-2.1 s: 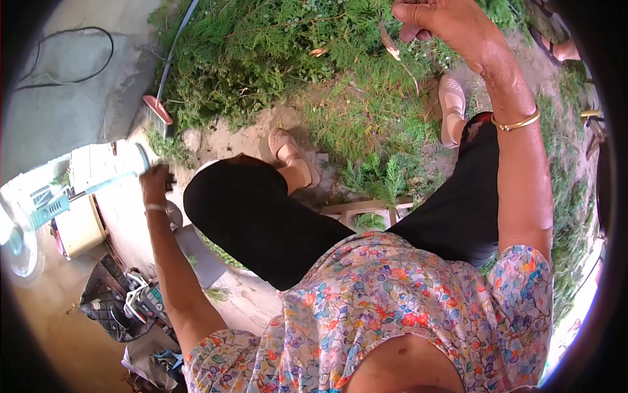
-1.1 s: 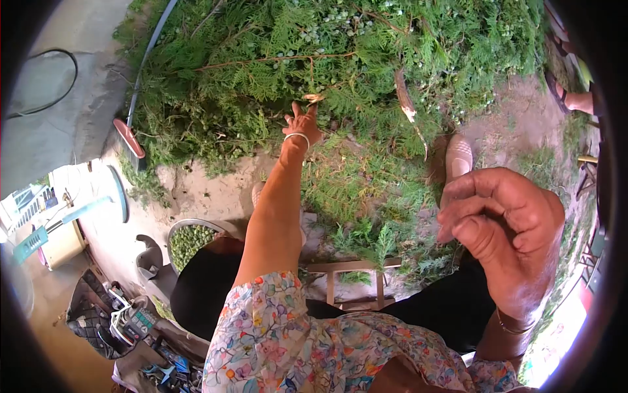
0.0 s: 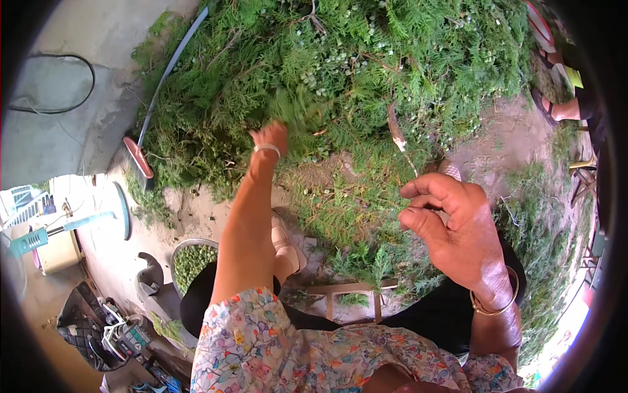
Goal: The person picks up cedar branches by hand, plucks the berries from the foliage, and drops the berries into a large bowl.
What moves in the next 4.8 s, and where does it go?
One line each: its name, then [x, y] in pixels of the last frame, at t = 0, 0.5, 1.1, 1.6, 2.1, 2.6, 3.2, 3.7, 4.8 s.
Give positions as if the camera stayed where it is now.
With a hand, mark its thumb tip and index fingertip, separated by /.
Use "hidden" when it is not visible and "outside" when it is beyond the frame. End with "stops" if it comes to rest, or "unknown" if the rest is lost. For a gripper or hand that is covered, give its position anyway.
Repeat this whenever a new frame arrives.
leafy cedar branch: [294, 110] [328, 116] [435, 88] [416, 83] [416, 133] [408, 140] [410, 157] [400, 164] [387, 170]
left hand: [280, 137]/[276, 129] [293, 136]/[286, 137] [372, 172]/[379, 156] [415, 238]/[430, 217] [366, 179]/[366, 163] [419, 190]/[390, 163] [394, 182]/[380, 156] [385, 180]/[381, 165] [384, 193]/[376, 200]
right hand: [407, 214]/[414, 196] [429, 189]/[428, 180] [473, 140]/[449, 140] [451, 171]/[450, 153] [449, 165]/[444, 160] [430, 167]/[429, 173] [417, 194]/[413, 170] [417, 199]/[409, 178] [408, 211]/[399, 189]

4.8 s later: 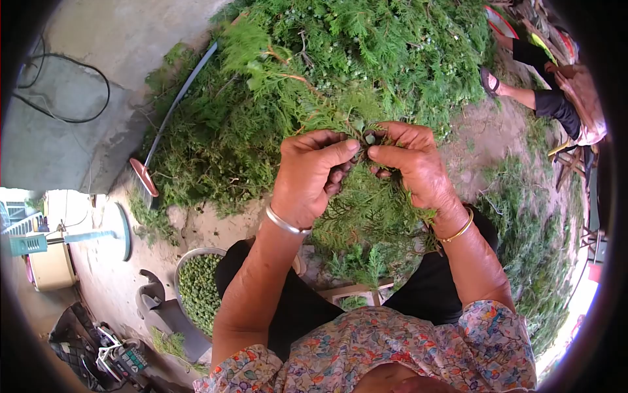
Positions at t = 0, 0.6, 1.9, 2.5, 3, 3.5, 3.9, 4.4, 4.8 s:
leafy cedar branch: [353, 126] [358, 122] [362, 136] [357, 144] [350, 144] [360, 149] [395, 149] [395, 144] [420, 139]
handful of green cedar berries: hidden hidden hidden [328, 143] hidden hidden hidden hidden [370, 213]
left hand: [355, 141]/[351, 149] [319, 121]/[321, 118] [341, 132]/[344, 119] [329, 121]/[339, 128] [360, 145]/[356, 141] [344, 142]/[349, 136] [375, 165]/[375, 167] [411, 199]/[403, 194] [380, 188]/[389, 191]
right hand: [372, 152]/[365, 142] [380, 146]/[373, 137] [381, 154]/[374, 145] [376, 160]/[365, 146] [373, 160]/[365, 150] [379, 152]/[365, 141] [400, 135]/[395, 132] [402, 124]/[397, 120] [416, 119]/[407, 115]

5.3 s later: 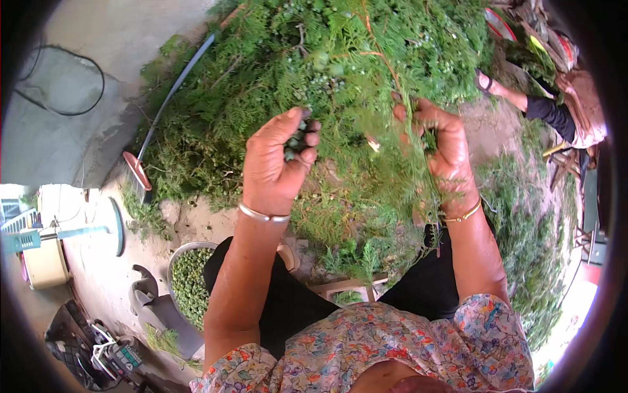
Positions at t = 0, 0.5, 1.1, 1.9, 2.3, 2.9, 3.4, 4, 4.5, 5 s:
leafy cedar branch: [408, 116] [359, 121] [371, 121] [375, 117] [362, 129] [374, 117] [347, 105] [387, 108] [394, 120] [410, 104]
handful of green cedar berries: [296, 141] [307, 141] [317, 140] [328, 138] [334, 147] [343, 163] [331, 129] [362, 124] [278, 104] [317, 127]
left hand: [286, 105]/[300, 115] [309, 110]/[307, 115] [356, 137]/[346, 138] [359, 139]/[354, 132] [362, 145]/[359, 145] [348, 133]/[351, 138] [349, 126]/[346, 115] [376, 119]/[374, 109] [281, 80]/[288, 80] [304, 106]/[323, 107]
right hand: [417, 114]/[400, 99] [373, 144]/[361, 137] [383, 118]/[385, 123] [380, 127]/[383, 133] [370, 141]/[376, 137] [380, 132]/[390, 142] [378, 154]/[380, 150] [403, 150]/[404, 149] [402, 140]/[403, 145] [414, 117]/[422, 130]

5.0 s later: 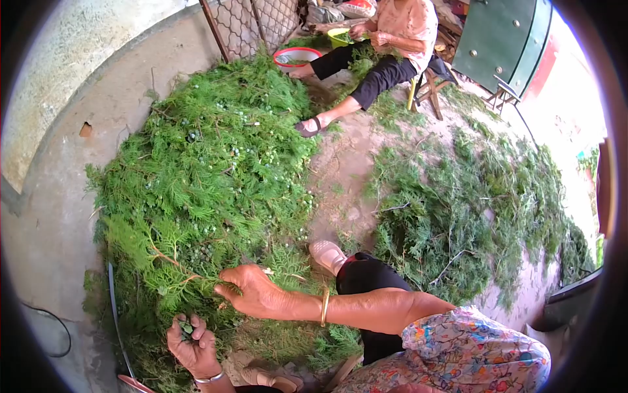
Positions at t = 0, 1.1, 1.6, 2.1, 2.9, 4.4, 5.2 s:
leafy cedar branch: [211, 283] [212, 287] [228, 304] [213, 321] [203, 314] [203, 331] [213, 326]
handful of green cedar berries: [186, 329] [137, 366] hidden hidden hidden hidden hidden
left hand: [171, 323]/[179, 316] [123, 362]/[133, 358] outside outside [184, 339]/[194, 343] [198, 339]/[186, 329] [180, 335]/[173, 329]
right hand: [220, 288]/[234, 288] [217, 288]/[220, 288] [219, 295]/[218, 291] [214, 317]/[218, 319] [215, 323]/[227, 318] [221, 334]/[226, 332] [228, 331]/[242, 330]

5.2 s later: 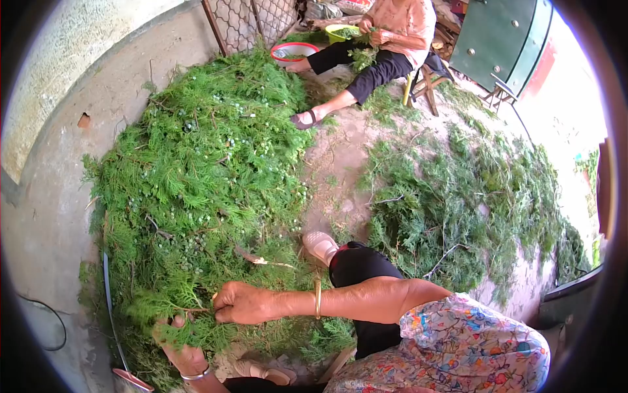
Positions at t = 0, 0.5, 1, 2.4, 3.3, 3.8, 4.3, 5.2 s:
leafy cedar branch: [204, 310] [202, 310] [212, 287] [219, 297] [285, 264] [289, 262] [250, 265] [269, 322]
handful of green cedar berries: hidden hidden hidden hidden [216, 334] [206, 340] [215, 338] [171, 336]
left hand: [171, 320]/[164, 314] [176, 316]/[179, 322] [166, 311]/[167, 305] [195, 315]/[191, 312] [207, 311]/[212, 309] [196, 321]/[206, 323] [209, 321]/[204, 319] [162, 328]/[168, 326]
right hand: [219, 316]/[233, 315] [215, 315]/[222, 314] [212, 303]/[224, 303] [221, 314]/[233, 309] [258, 174]/[238, 190] [264, 182]/[234, 189] [215, 236]/[221, 241] [214, 315]/[225, 321]

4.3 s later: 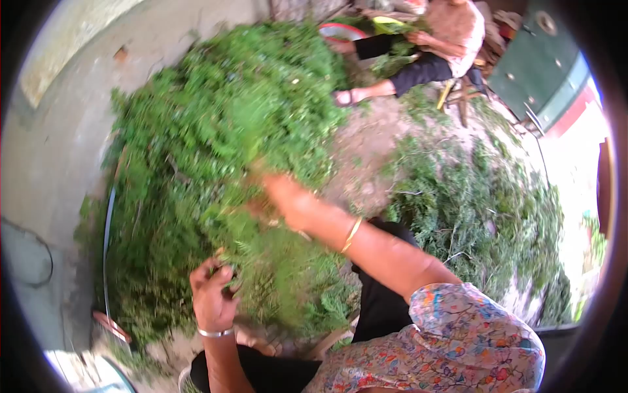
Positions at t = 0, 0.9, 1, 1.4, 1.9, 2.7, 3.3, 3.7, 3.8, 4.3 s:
leafy cedar branch: [270, 221] [277, 284] [272, 264] [431, 162] [450, 235] hidden hidden hidden hidden hidden
handful of green cedar berries: [227, 287] [174, 279] [186, 287] [163, 329] [151, 344] hidden hidden hidden hidden hidden
left hand: [224, 267]/[219, 264] [166, 269]/[173, 269] [175, 278]/[176, 275] [152, 315]/[157, 320] [133, 328]/[145, 330] outside [175, 285]/[171, 280] [252, 284]/[251, 283] [256, 284]/[253, 284] [244, 297]/[244, 296]
right hand: [253, 177]/[254, 186] [235, 260]/[243, 269] [254, 212]/[258, 233] [490, 152]/[480, 157] [474, 278]/[475, 287] [443, 245]/[446, 249] [263, 230]/[268, 224] [267, 210]/[272, 210] [271, 204]/[277, 206] [266, 217]/[272, 217]

